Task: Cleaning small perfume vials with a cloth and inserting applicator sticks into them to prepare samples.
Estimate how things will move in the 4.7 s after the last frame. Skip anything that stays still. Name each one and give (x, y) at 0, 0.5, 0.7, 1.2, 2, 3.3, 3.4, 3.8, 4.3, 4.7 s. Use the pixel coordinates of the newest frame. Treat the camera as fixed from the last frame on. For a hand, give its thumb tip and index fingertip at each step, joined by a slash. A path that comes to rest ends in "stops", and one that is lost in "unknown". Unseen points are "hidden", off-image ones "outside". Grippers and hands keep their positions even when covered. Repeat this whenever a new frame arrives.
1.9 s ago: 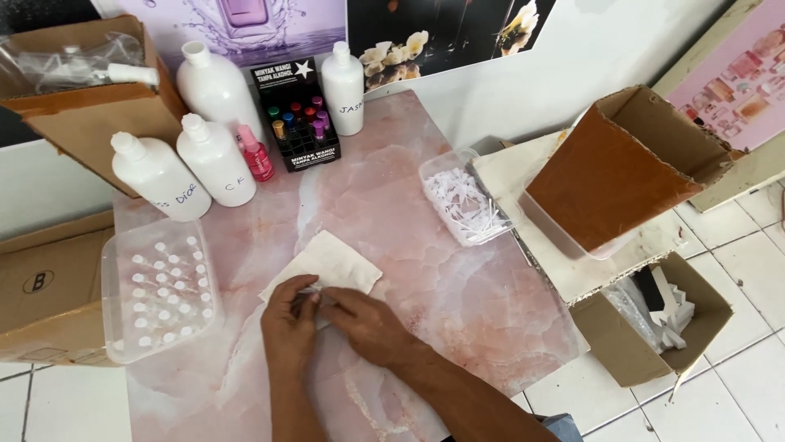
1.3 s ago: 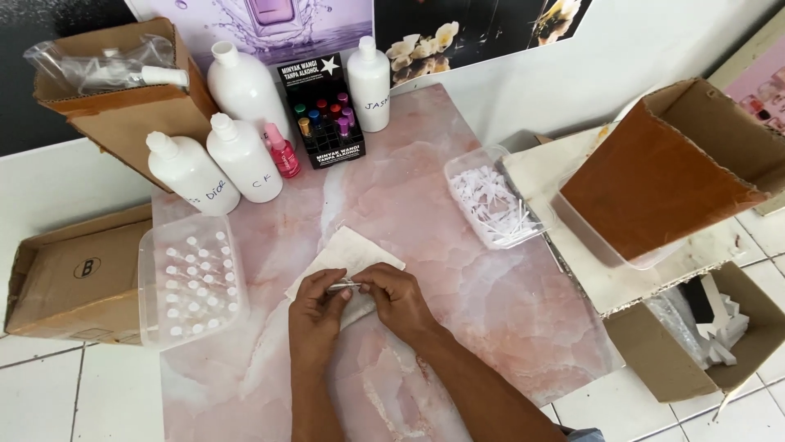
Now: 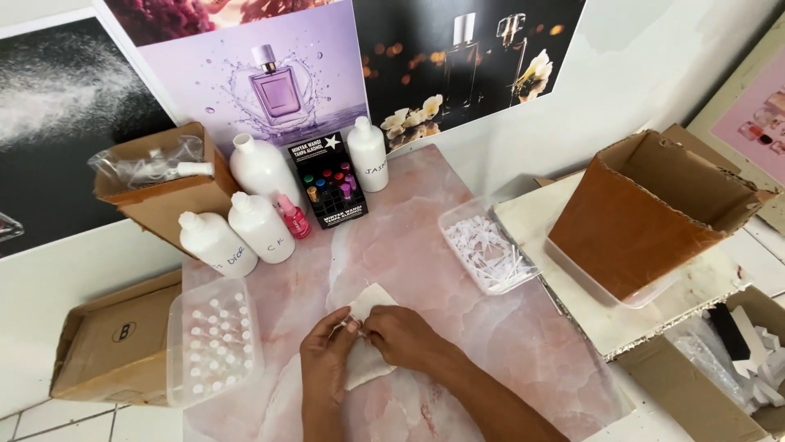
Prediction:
small clear glass vial: (352, 323) (333, 312) (335, 310) (340, 317) (341, 314) (340, 314) (340, 314) (348, 313) (342, 313) (327, 309)
white cotton swab: (359, 324) (347, 313) (346, 310) (351, 315) (350, 308) (351, 313) (352, 313) (358, 310) (354, 313) (346, 312)
white cloth: (369, 334) (358, 312) stops
left hand: (358, 324)/(351, 309) (330, 319)/(323, 303) (333, 319)/(328, 302) (345, 320)/(321, 299) (348, 321)/(329, 303) (354, 317)/(336, 303) (355, 316)/(337, 303) (355, 321)/(339, 304) (351, 317)/(333, 308) (328, 319)/(319, 303)
right hand: (371, 333)/(372, 346) (359, 319)/(353, 323) (355, 315)/(350, 313) (362, 308)/(358, 310) (356, 312)/(354, 310) (363, 310)/(358, 312) (363, 311)/(356, 312) (362, 312)/(356, 311) (361, 313)/(356, 310) (360, 317)/(357, 317)

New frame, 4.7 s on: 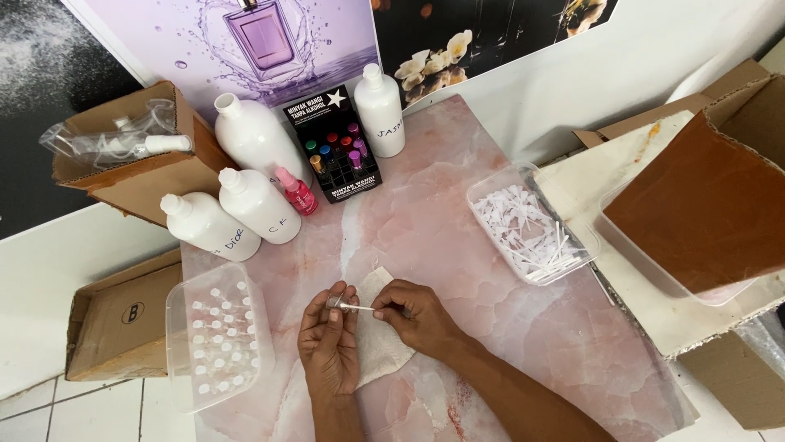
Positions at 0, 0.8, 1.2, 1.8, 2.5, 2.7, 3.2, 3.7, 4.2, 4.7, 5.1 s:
small clear glass vial: (337, 302) (336, 302) (346, 305) (337, 305) (347, 307) (347, 304) (346, 306) (354, 304) (343, 304) (355, 303) (334, 305)
left hand: (338, 313)/(327, 296) (333, 312)/(328, 292) (345, 314)/(338, 300) (335, 314)/(326, 297) (350, 314)/(337, 301) (344, 313)/(339, 296) (349, 310)/(339, 297) (349, 314)/(345, 295) (338, 309)/(332, 303) (348, 315)/(345, 295) (332, 309)/(324, 301)
right hand: (374, 311)/(371, 313) (368, 335)/(355, 327) (368, 333)/(361, 330) (381, 304)/(367, 306) (375, 314)/(366, 315) (374, 314)/(365, 313) (368, 330)/(370, 328) (373, 321)/(367, 316) (377, 312)/(371, 311) (377, 309)/(373, 305) (378, 314)/(365, 309)

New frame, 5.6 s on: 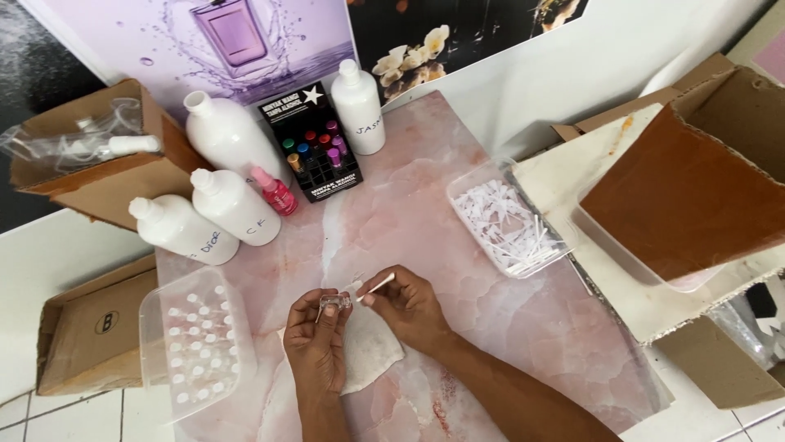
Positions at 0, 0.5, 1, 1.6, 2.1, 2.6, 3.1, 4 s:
white cotton swab: (378, 286) (370, 315) (337, 301) (345, 313) (347, 309) stops
right hand: (363, 297)/(367, 290) (354, 317)/(355, 310) (357, 319)/(334, 311) (357, 325)/(340, 312) (368, 307)/(348, 312) (362, 309)/(354, 306) (370, 302)/(355, 297) (368, 302)/(357, 299)

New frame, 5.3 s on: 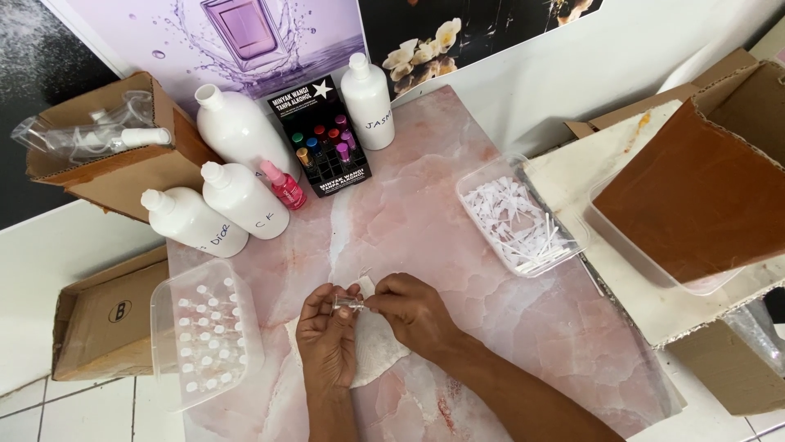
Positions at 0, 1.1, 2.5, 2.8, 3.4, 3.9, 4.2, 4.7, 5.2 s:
small clear glass vial: (347, 302) (343, 304) (339, 304) (346, 299) (327, 298) (339, 304) (344, 300) stops
left hand: (347, 309)/(330, 288) (343, 311)/(330, 300) (339, 309)/(327, 300) (333, 305)/(335, 293) (323, 307)/(316, 291) (334, 311)/(326, 302) (334, 310)/(332, 292) (336, 307)/(331, 295) (344, 310)/(330, 297)
right hand: (372, 301)/(361, 304) (356, 330)/(354, 315) (360, 327)/(352, 312) (368, 305)/(360, 302) (363, 318)/(356, 315) (363, 315)/(353, 314) (362, 314)/(359, 308) (366, 310)/(361, 311) (369, 302)/(363, 302)

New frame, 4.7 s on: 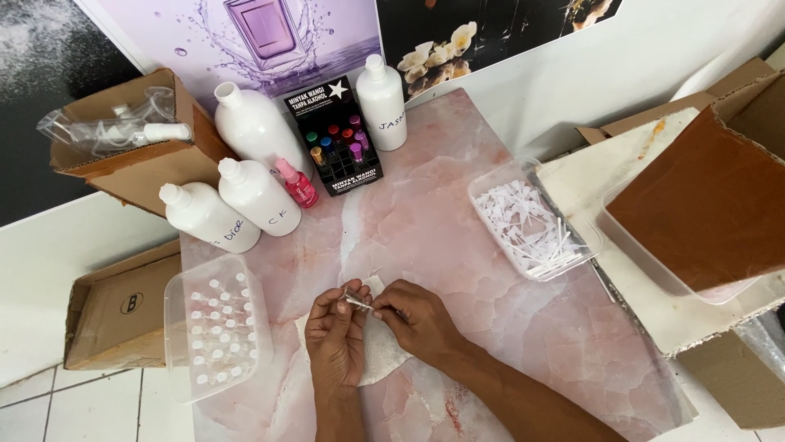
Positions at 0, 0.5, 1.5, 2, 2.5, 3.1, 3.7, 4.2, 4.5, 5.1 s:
small clear glass vial: (353, 296) (356, 299) (353, 299) (352, 299) (355, 299) (352, 297) (356, 299) (341, 296) (355, 298) (337, 295)
left hand: (346, 304)/(342, 293) (354, 308)/(340, 295) (349, 311)/(341, 297) (348, 309)/(342, 295) (355, 307)/(342, 292) (349, 305)/(342, 285) (364, 308)/(346, 288) (339, 306)/(332, 286) (354, 309)/(343, 289) (335, 306)/(326, 287)

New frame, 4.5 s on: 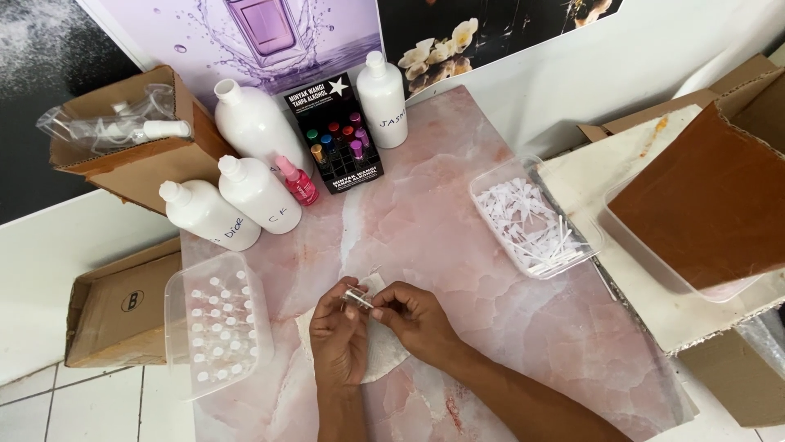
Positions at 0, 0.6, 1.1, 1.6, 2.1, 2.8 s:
small clear glass vial: (356, 297) (337, 294) (329, 295) (337, 295) (342, 298) (346, 297)
left hand: (354, 308)/(344, 287) (335, 305)/(326, 286) (324, 303)/(318, 286) (339, 303)/(329, 285) (342, 305)/(334, 286) (347, 305)/(338, 288)

